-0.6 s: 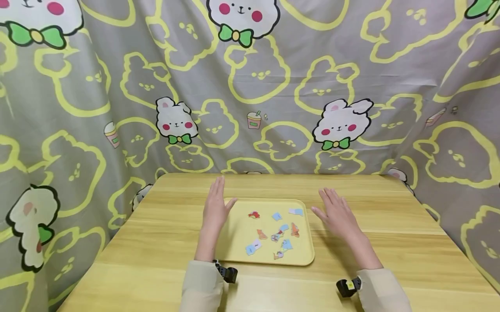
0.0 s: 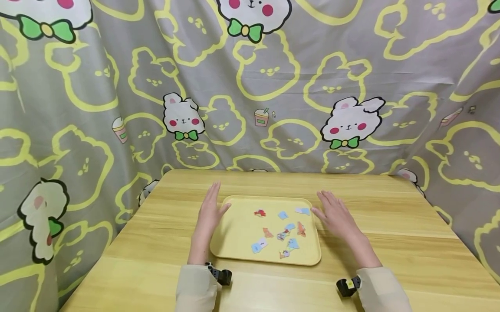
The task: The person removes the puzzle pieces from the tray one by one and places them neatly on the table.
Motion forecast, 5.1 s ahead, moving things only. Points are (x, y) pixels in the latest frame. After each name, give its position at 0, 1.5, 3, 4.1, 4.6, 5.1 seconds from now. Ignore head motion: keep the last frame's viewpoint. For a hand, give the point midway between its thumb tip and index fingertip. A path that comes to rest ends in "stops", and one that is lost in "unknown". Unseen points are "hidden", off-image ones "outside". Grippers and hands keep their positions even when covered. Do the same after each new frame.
left hand: (224, 195) (222, 210) (221, 214) stops
right hand: (317, 201) (304, 209) stops

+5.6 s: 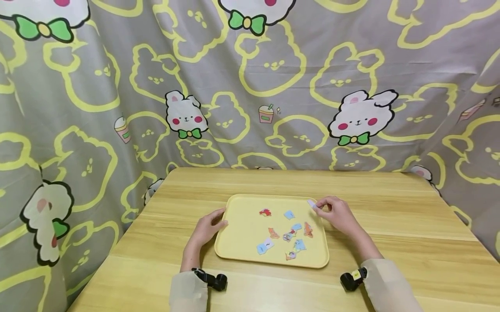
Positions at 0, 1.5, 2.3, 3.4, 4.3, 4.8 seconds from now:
lavender and light blue puzzle piece: (312, 205) (337, 209) (339, 213) (339, 219) stops
right hand: (317, 210) (341, 213) (344, 218) (343, 223) stops

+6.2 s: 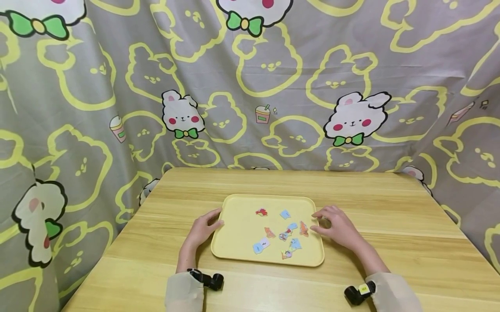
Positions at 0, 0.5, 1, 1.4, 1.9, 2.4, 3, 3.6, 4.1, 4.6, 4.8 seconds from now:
orange puzzle piece: (304, 229) (304, 229) (304, 229) (304, 229) (304, 229) (303, 228) (304, 226) (305, 223) (311, 221) (321, 221) (326, 221)
right hand: (313, 224) (306, 228) (303, 230) (301, 230) (302, 231) (303, 231) (303, 229) (304, 225) (310, 224) (321, 223) (325, 222)

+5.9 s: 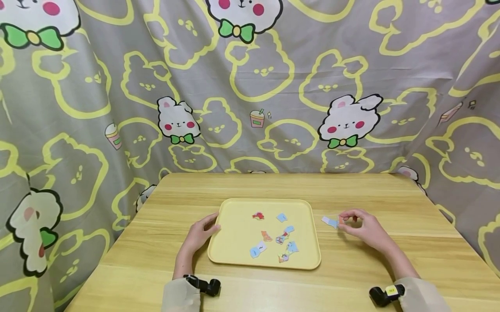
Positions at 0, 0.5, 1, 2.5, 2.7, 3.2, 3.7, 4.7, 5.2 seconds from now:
right hand: (342, 223) (348, 223) (350, 223) (348, 226) (348, 226) (348, 225) (340, 223) (312, 233) (301, 241)

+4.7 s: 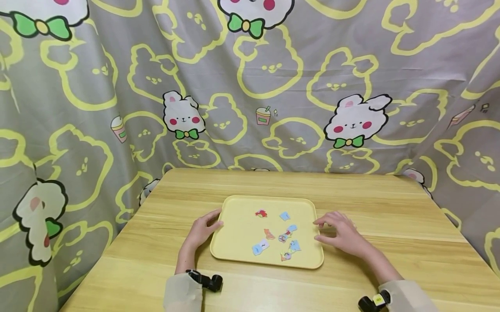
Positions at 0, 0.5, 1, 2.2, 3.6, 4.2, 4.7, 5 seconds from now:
long blue and yellow patterned puzzle piece: (291, 250) (291, 250) (291, 250) (291, 251) (290, 244) (299, 241) (308, 237) (313, 236)
right hand: (316, 233) (305, 240) (297, 247) (296, 250) (298, 244) (307, 242) (315, 238) (320, 238)

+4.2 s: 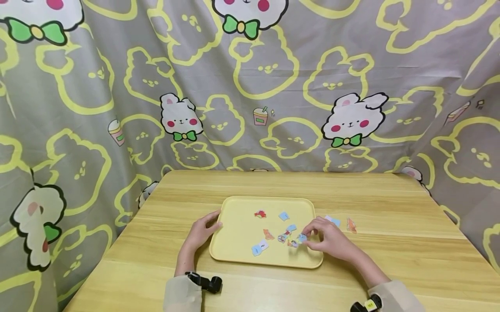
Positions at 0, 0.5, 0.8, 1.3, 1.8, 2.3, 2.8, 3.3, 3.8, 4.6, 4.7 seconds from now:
long blue and yellow patterned puzzle piece: (298, 241) (307, 237) (312, 236) (326, 232) (336, 231) (349, 228) (362, 227) (368, 227) stops
right hand: (305, 242) (313, 238) (319, 238) (333, 234) (344, 234) (358, 233) (371, 231) (378, 233) (380, 232) stops

